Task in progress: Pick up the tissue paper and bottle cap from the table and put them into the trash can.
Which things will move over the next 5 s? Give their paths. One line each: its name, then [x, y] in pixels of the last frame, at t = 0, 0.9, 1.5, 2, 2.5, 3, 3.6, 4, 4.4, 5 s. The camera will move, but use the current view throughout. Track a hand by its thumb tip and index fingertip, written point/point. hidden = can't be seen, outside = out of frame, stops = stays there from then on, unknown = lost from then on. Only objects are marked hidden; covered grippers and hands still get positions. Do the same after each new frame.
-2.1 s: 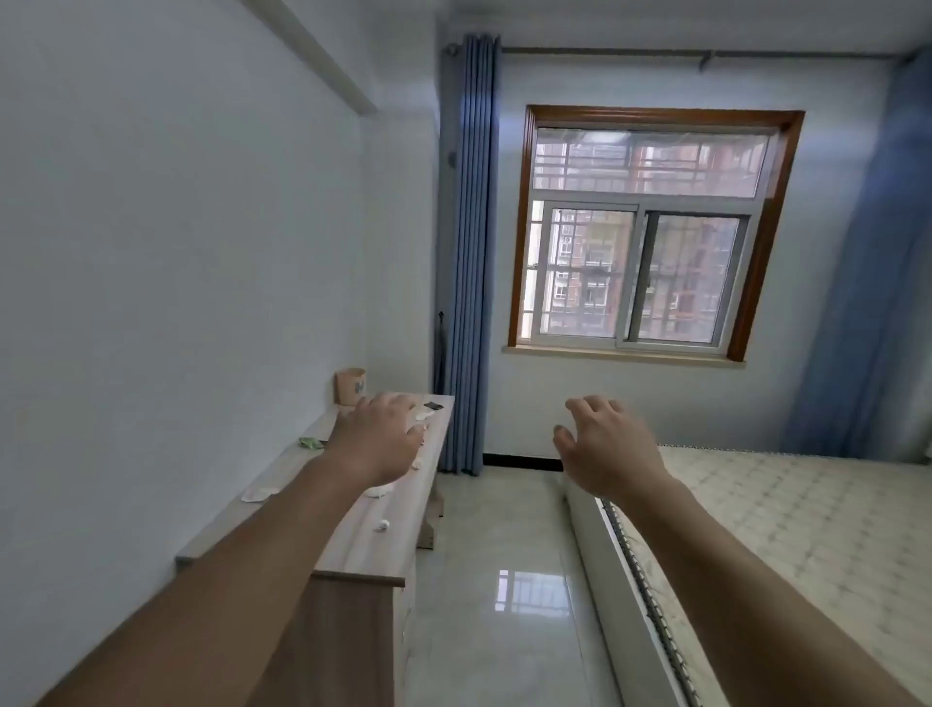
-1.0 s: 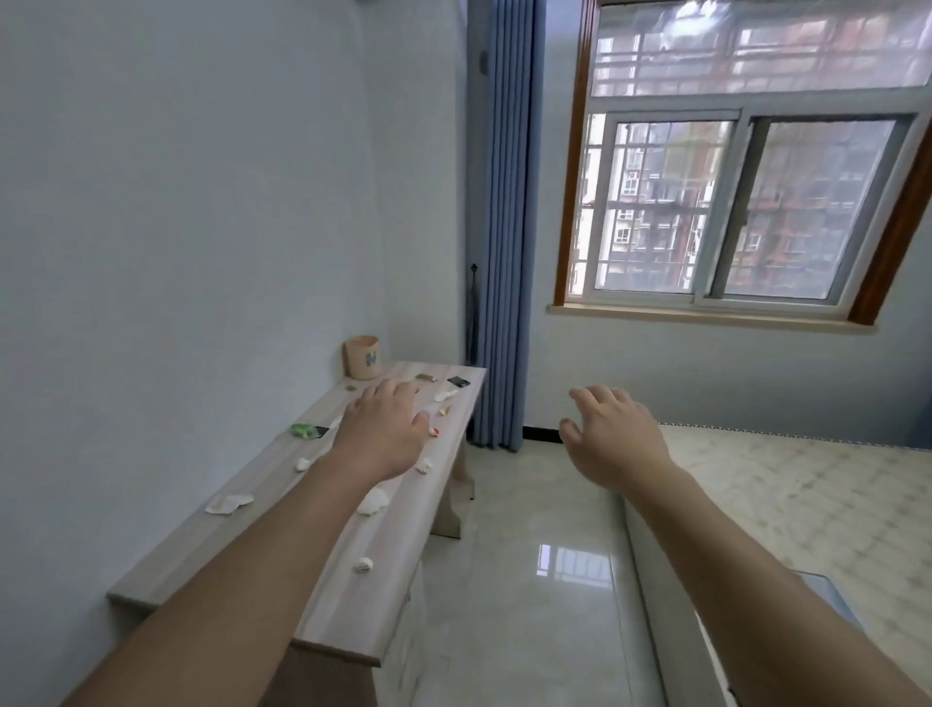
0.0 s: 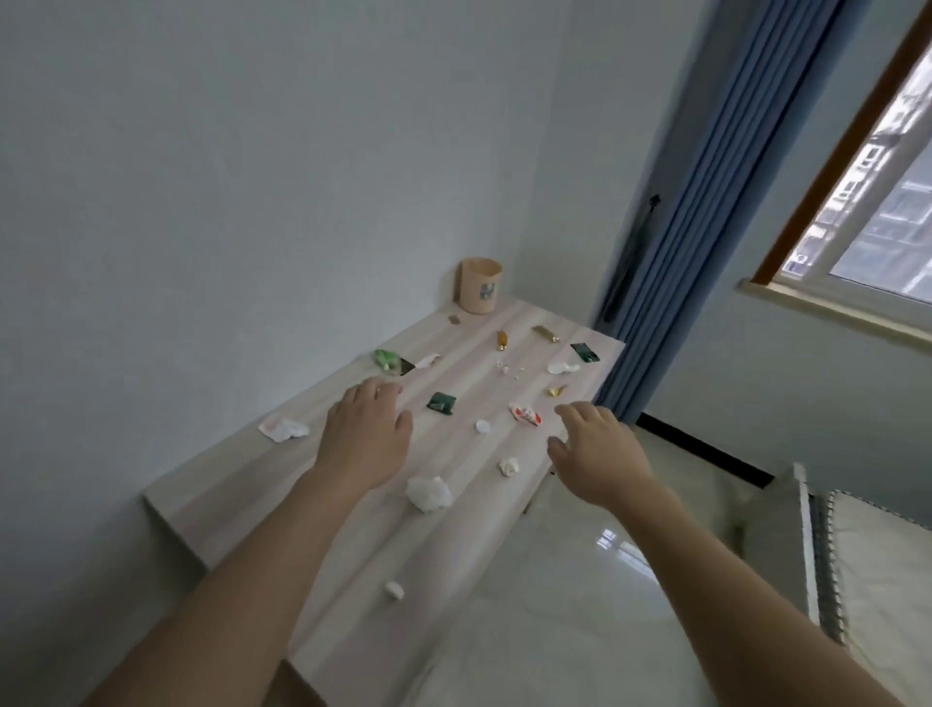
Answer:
crumpled off-white paper wad: [508, 466] [508, 466] [503, 462] [499, 458] hidden hidden hidden [446, 472] hidden hidden
small white paper ball: [393, 590] [393, 590] [393, 590] [393, 590] [393, 590] [393, 590] [384, 568] [343, 536] hidden hidden
left hand: [405, 409]/[398, 388] [440, 462]/[426, 454] [437, 489]/[433, 487] [426, 471]/[423, 489] [395, 520]/[395, 491] [404, 583]/[379, 574] [391, 571]/[376, 566] [351, 523]/[345, 543] [343, 503]/[333, 494] [342, 500]/[325, 499]
right hand: [552, 432]/[557, 403] [514, 439]/[507, 427] [501, 470]/[498, 468] [492, 456]/[494, 461] [497, 460]/[491, 460] [487, 477]/[476, 479] [461, 480]/[452, 483] [445, 471]/[441, 471] [448, 453]/[451, 445] [471, 431]/[477, 413]

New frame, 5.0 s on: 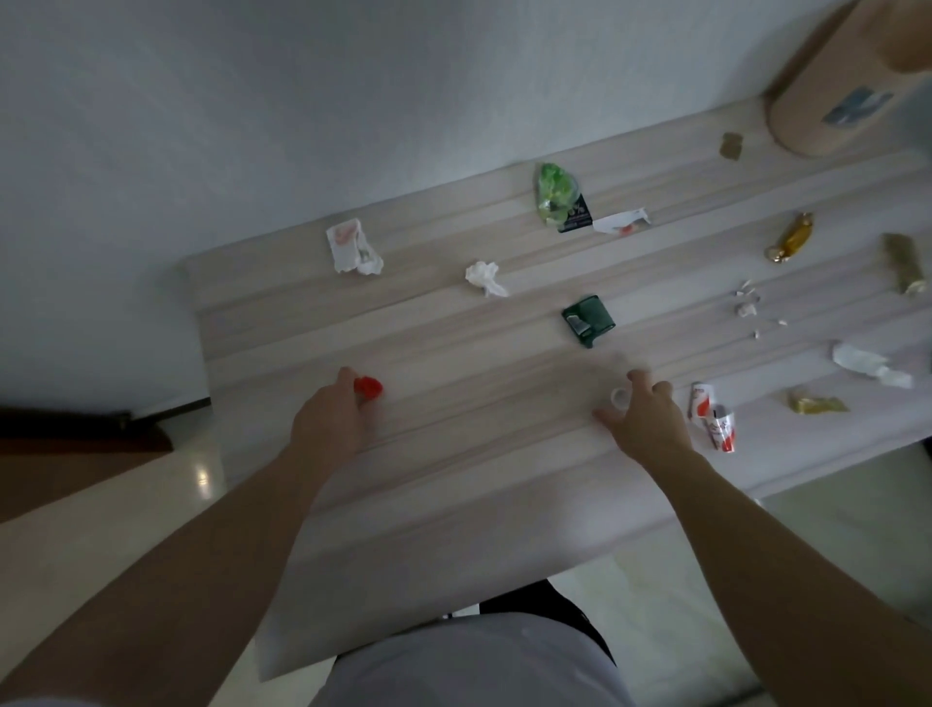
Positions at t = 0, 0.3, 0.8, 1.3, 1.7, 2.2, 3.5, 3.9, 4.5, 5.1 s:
red bottle cap: [368, 388] [375, 383] [386, 380] [412, 345] [450, 309] [474, 300] [395, 431] [420, 471] [774, 461] [857, 307]
white bottle cap: [622, 398] [613, 395] [607, 368] [601, 342] hidden hidden hidden hidden hidden hidden
small dark green wrapper: [588, 319] [588, 319] [588, 319] [588, 319] [588, 319] [578, 313] [583, 443] [687, 503] outside outside
small twisted white tissue: [485, 278] [485, 278] [485, 278] [485, 278] [485, 278] [495, 278] [426, 439] [452, 485] [822, 473] [904, 324]
left hand: [370, 401]/[351, 389] [387, 395]/[373, 374] [391, 384]/[381, 382] [424, 345]/[412, 350] [470, 307]/[460, 263] [499, 296]/[492, 267] [414, 446]/[402, 457] [442, 495]/[431, 505] [832, 487]/[825, 496] [917, 315]/[910, 318]
right hand: [594, 408]/[629, 376] [594, 394]/[611, 380] [603, 387]/[611, 382] [599, 348]/[600, 333] [580, 327]/[589, 285] [577, 316]/[576, 307] [584, 461]/[579, 439] [686, 524]/[682, 499] outside outside

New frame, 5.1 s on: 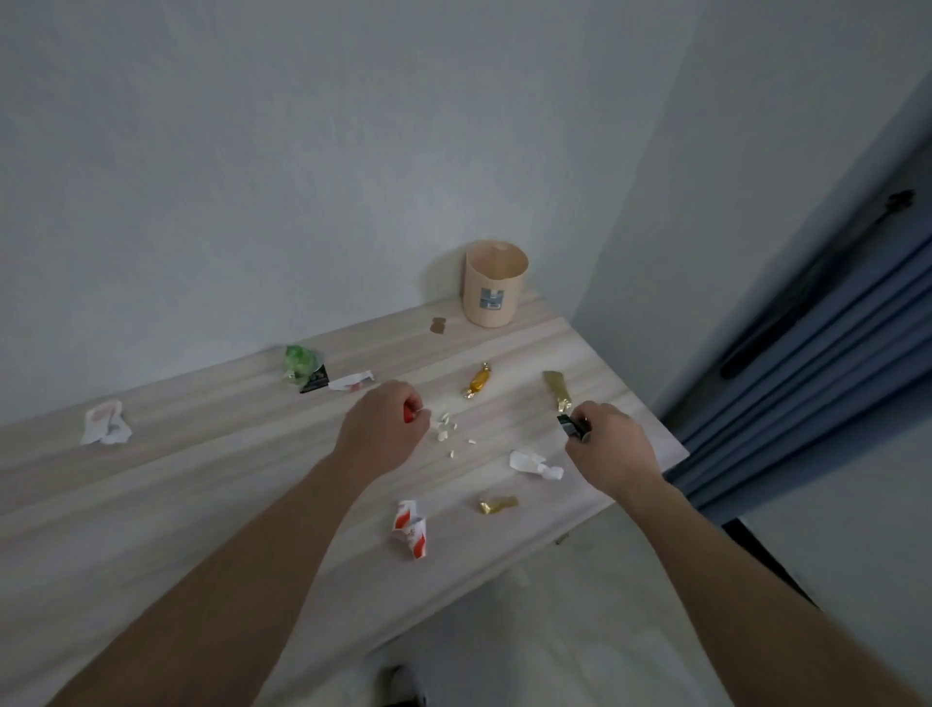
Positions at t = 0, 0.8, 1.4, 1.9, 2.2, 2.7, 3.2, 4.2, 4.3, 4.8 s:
red bottle cap: [408, 413] [486, 273] [500, 237] [504, 271] [504, 271] hidden hidden hidden hidden hidden
small dark green wrapper: [574, 426] [590, 300] [581, 267] [578, 276] [574, 274] [528, 242] [489, 253] [498, 278] stops
small twisted white tissue: [434, 420] [510, 270] [522, 249] hidden hidden hidden hidden hidden hidden hidden
left hand: [424, 411]/[417, 414] [507, 268]/[502, 271] [525, 236]/[512, 219] [511, 232]/[494, 208] [492, 229]/[472, 210] [435, 238]/[415, 222] [402, 256]/[380, 239] [410, 270]/[386, 253] [405, 277]/[383, 260] [433, 340]/[415, 321]
right hand: [576, 435]/[574, 426] [595, 301]/[600, 300] [587, 264]/[586, 265] [584, 274]/[584, 274] [581, 272]/[581, 272] [530, 239]/[531, 238] [498, 250]/[486, 229] [531, 233]/[524, 219] [534, 239]/[527, 223] [572, 319]/[571, 294]

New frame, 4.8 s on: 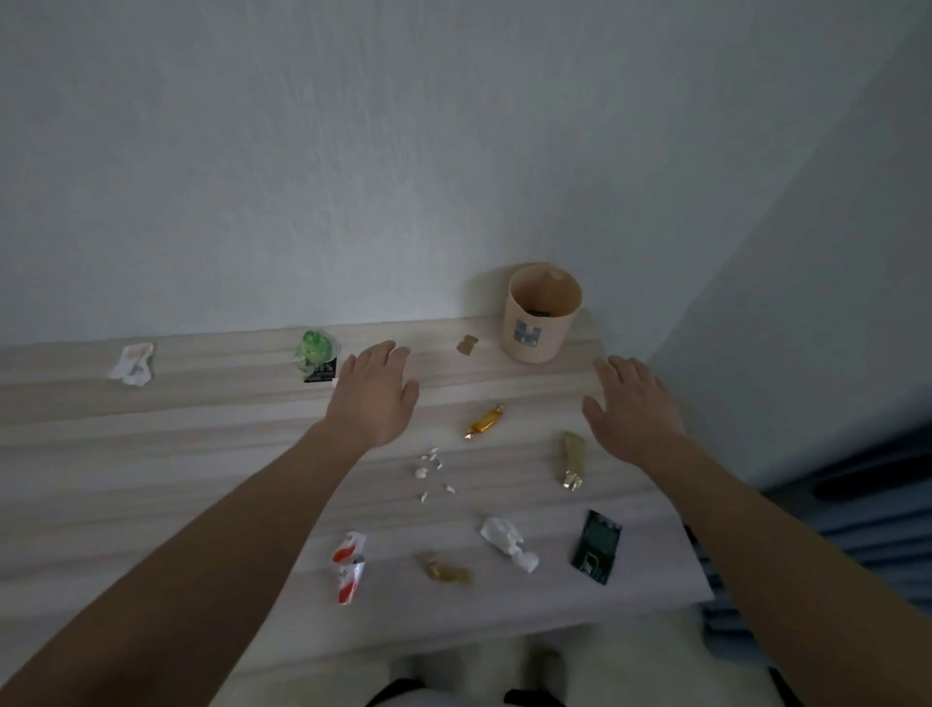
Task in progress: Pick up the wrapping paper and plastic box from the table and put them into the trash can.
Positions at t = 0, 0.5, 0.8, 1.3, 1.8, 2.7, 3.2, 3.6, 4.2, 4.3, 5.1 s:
long crumpled white tissue: [508, 542] [508, 542] [508, 542] [508, 542] [523, 552] [475, 538] hidden hidden hidden hidden hidden
flat dark green packet: [596, 545] [596, 545] [596, 545] [596, 545] [585, 543] [588, 520] hidden hidden hidden hidden hidden
olive-gold foil wrapper: [572, 459] [572, 459] [572, 459] [572, 459] [572, 459] [572, 459] [572, 459] [572, 459] [566, 451] [566, 453] [552, 490]
left hand: [411, 381]/[402, 351] [477, 466]/[461, 429] [514, 536]/[494, 497] [516, 552]/[506, 523] [525, 553]/[518, 536] [486, 536]/[480, 523] [458, 550]/[452, 519] [470, 569]/[446, 545] [471, 550]/[464, 556] [471, 548]/[467, 555] [405, 559]/[411, 567]
right hand: [589, 397]/[602, 364] [637, 481]/[641, 438] [641, 529]/[640, 487] [611, 560]/[614, 524] [592, 558]/[596, 523] [602, 520]/[582, 509] [576, 494]/[572, 486] [564, 477]/[569, 436] [569, 470]/[578, 467] [569, 469]/[579, 469] [553, 482]/[564, 484]

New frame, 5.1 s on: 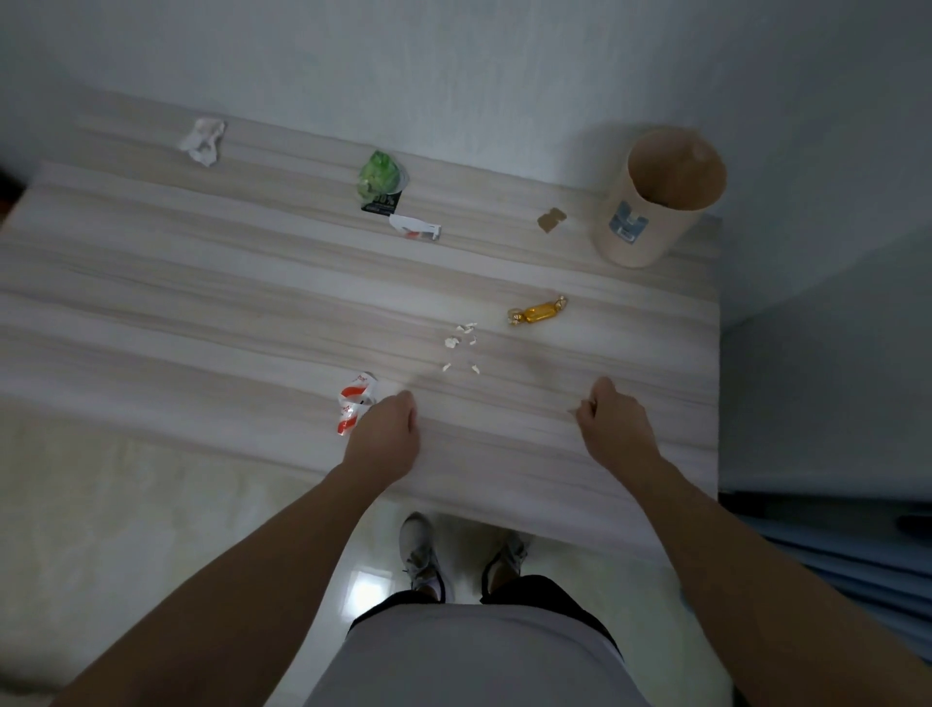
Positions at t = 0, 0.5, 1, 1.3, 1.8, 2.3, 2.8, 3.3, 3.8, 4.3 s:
olive-gold foil wrapper: [582, 410] [549, 391] hidden hidden hidden hidden hidden hidden hidden hidden
red and white wrapper: [355, 402] [355, 402] [368, 387] [378, 379] [372, 356] [364, 330] [421, 309] [488, 285] [622, 208] [684, 141]
shiny orange-gold candy wrapper: [539, 311] [539, 311] [539, 311] [532, 315] [531, 320] [538, 302] [543, 325] [655, 336] [783, 279] [823, 237]
left hand: [405, 419]/[407, 428] [352, 418]/[353, 385] [370, 403]/[357, 380] [374, 387]/[376, 389] [371, 352]/[373, 359] [369, 325]/[370, 334] [373, 316]/[372, 325] [487, 291]/[494, 284] [641, 204]/[646, 203] [706, 134]/[718, 132]
right hand: [586, 401]/[597, 408] [570, 407]/[553, 389] [529, 339]/[551, 312] [532, 329]/[542, 297] [534, 321]/[540, 317] [537, 304]/[550, 307] [537, 337]/[554, 331] [649, 350]/[667, 347] [799, 293]/[808, 300] [838, 238]/[849, 251]

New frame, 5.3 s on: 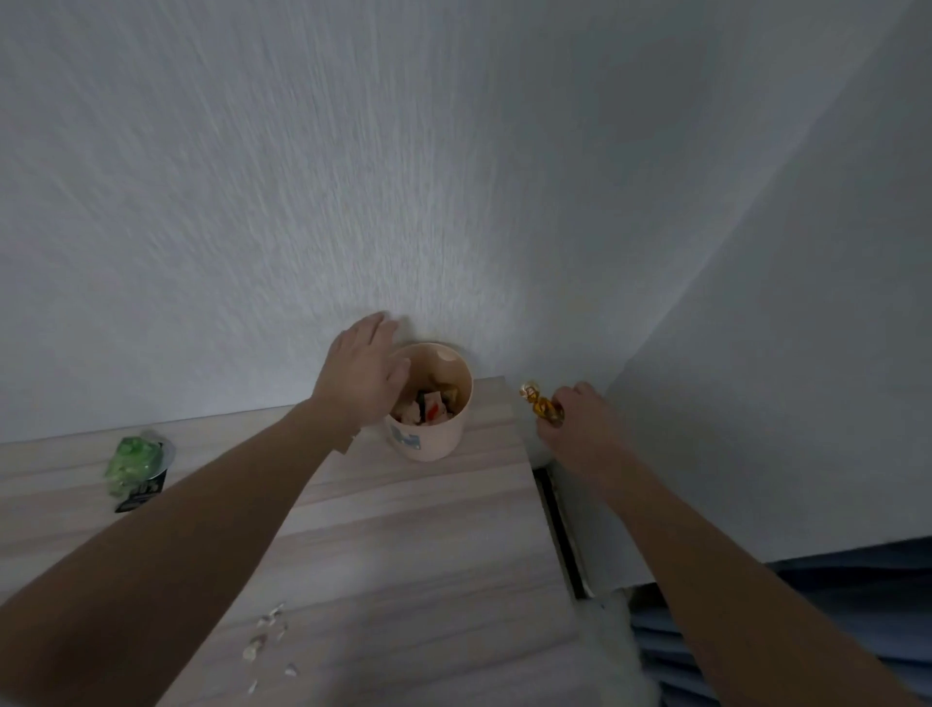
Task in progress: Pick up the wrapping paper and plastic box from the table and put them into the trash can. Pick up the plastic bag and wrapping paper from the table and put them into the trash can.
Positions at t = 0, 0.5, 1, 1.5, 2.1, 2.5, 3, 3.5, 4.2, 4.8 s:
shiny orange-gold candy wrapper: [542, 404] [461, 364] [443, 376] [427, 387] [427, 387] [427, 387] [427, 387] [427, 387] [427, 387] hidden
left hand: [405, 356]/[391, 319] [314, 367]/[302, 326] [258, 381]/[249, 343] [250, 379]/[239, 338] [181, 433]/[174, 389] [64, 521]/[73, 466] outside outside outside outside
right hand: [543, 416]/[558, 419] [451, 372]/[467, 370] [414, 379]/[427, 336] [411, 365]/[437, 318] [416, 419]/[440, 374] [354, 534]/[395, 475] [300, 577]/[332, 519] [86, 554]/[137, 497] [63, 489]/[102, 446] [103, 491]/[120, 455]

